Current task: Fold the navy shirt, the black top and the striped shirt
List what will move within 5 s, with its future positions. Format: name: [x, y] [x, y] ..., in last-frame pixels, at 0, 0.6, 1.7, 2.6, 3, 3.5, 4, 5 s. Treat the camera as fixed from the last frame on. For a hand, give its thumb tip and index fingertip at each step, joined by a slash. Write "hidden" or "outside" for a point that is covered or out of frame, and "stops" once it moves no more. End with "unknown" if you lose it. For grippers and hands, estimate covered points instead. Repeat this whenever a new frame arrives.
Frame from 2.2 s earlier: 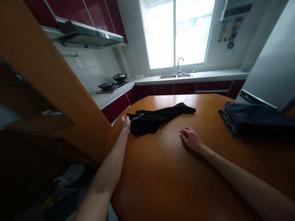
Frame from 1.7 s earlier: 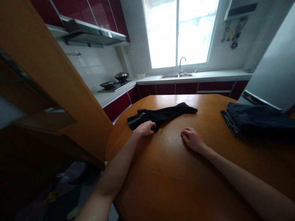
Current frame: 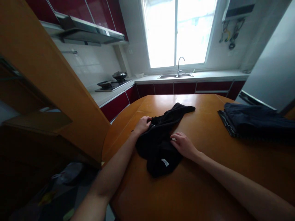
black polo top with striped sleeve: [160, 134] [160, 134] [151, 135] [153, 134] [150, 136] [151, 134] [157, 132] [159, 130]
left hand: [151, 122]/[152, 120] [146, 117]/[147, 115] [133, 124]/[133, 120] [160, 104]/[159, 105] [144, 111]/[145, 109] [144, 126]/[146, 126] [147, 123]/[146, 117] [168, 165]/[171, 157]
right hand: [172, 141]/[170, 140] [175, 151]/[172, 153] [168, 150]/[169, 155] [168, 149]/[165, 149] [173, 141]/[168, 139] [159, 141]/[161, 138] [190, 128]/[192, 130] [185, 133]/[183, 133]

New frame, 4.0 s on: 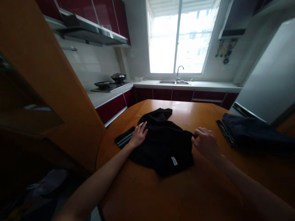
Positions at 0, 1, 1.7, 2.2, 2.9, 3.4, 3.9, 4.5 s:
black polo top with striped sleeve: [159, 140] [157, 140] [170, 153] [172, 156] [166, 157] [170, 156] [171, 157] [172, 155]
left hand: [148, 129]/[147, 122] [171, 177]/[175, 168] [167, 182]/[171, 180] [153, 130]/[154, 130] [161, 114]/[161, 112] [164, 108]/[163, 107] [160, 108]/[159, 103] [164, 113]/[164, 110]
right hand: [194, 137]/[195, 139] [187, 141]/[184, 141] [240, 151]/[235, 151] [219, 140]/[220, 142] [173, 115]/[174, 113] [184, 109]/[185, 108] [186, 112]/[185, 111] [185, 109]/[187, 108]

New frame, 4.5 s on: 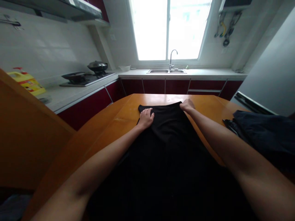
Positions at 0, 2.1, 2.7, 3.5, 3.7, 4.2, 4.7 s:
black polo top with striped sleeve: [167, 160] [165, 168] [165, 168] [165, 167] [165, 167] [166, 166] [170, 168]
left hand: [153, 113]/[152, 109] [70, 203]/[66, 203] [140, 113]/[138, 112] [143, 106]/[143, 105] [142, 105]/[142, 104] [140, 101]/[140, 100] [140, 104]/[140, 104]
right hand: [181, 105]/[182, 104] outside [196, 115]/[193, 112] [185, 110]/[190, 108] [193, 118]/[194, 115] [191, 99]/[193, 97] [194, 104]/[197, 103]

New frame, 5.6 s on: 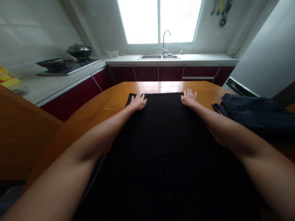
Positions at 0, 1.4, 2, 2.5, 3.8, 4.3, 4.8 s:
left hand: [149, 99]/[146, 95] [165, 188]/[167, 164] [171, 189]/[175, 165] [142, 122]/[138, 114] [145, 98]/[142, 94] [165, 138]/[166, 126] [162, 183]/[167, 164]
right hand: [179, 96]/[182, 92] [247, 164]/[251, 170] [250, 157]/[248, 155] [183, 123]/[185, 115] [180, 97]/[183, 93] [166, 121]/[163, 110] [176, 176]/[171, 156]

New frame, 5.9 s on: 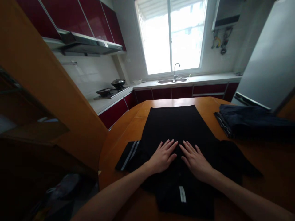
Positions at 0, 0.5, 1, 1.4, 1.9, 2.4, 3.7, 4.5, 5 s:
left hand: [176, 156]/[178, 143] [177, 154]/[178, 143] [175, 150]/[177, 144] [176, 150]/[178, 146] [177, 154]/[179, 145] [179, 159]/[181, 148] [179, 161]/[181, 148] [178, 161]/[181, 148] [180, 157]/[184, 147]
right hand: [183, 156]/[180, 145] [195, 143]/[199, 135] [185, 151]/[183, 141] [185, 151]/[183, 141] [185, 151]/[183, 141] [185, 152]/[183, 141] [186, 152]/[183, 142] [185, 152]/[183, 142] [210, 132]/[205, 131]

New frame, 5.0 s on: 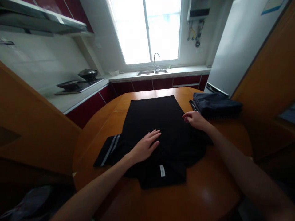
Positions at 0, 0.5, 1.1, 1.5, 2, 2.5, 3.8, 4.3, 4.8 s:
left hand: [159, 143]/[164, 134] [175, 180]/[183, 165] unknown
right hand: [185, 118]/[181, 118] [184, 145]/[184, 146] [184, 149]/[183, 150] [183, 149]/[183, 150] [160, 145]/[156, 137] [153, 177]/[141, 162] [132, 162]/[126, 153] [136, 139]/[135, 130] [138, 144]/[135, 141]

